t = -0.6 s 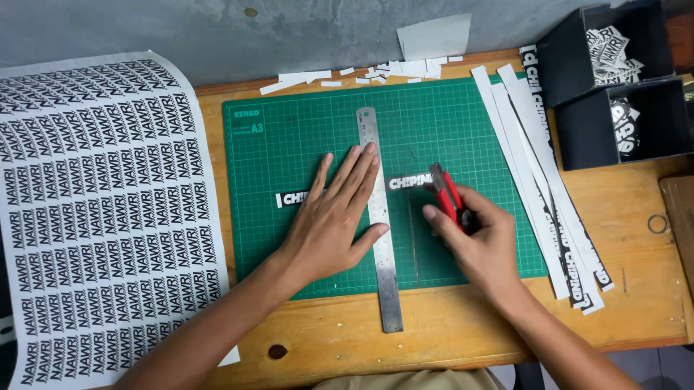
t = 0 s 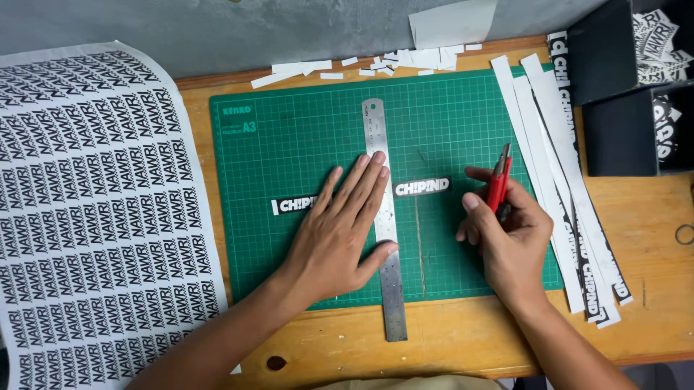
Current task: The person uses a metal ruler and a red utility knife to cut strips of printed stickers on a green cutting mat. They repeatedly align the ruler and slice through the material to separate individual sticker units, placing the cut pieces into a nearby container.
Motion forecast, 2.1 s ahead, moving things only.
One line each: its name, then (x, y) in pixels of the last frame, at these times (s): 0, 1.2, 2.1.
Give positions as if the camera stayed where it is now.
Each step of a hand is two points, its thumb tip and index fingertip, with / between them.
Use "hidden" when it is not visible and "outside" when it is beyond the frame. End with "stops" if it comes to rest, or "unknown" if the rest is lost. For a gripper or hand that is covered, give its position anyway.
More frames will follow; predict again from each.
left hand: (401, 242)/(390, 171) (400, 240)/(388, 170) (401, 244)/(386, 189)

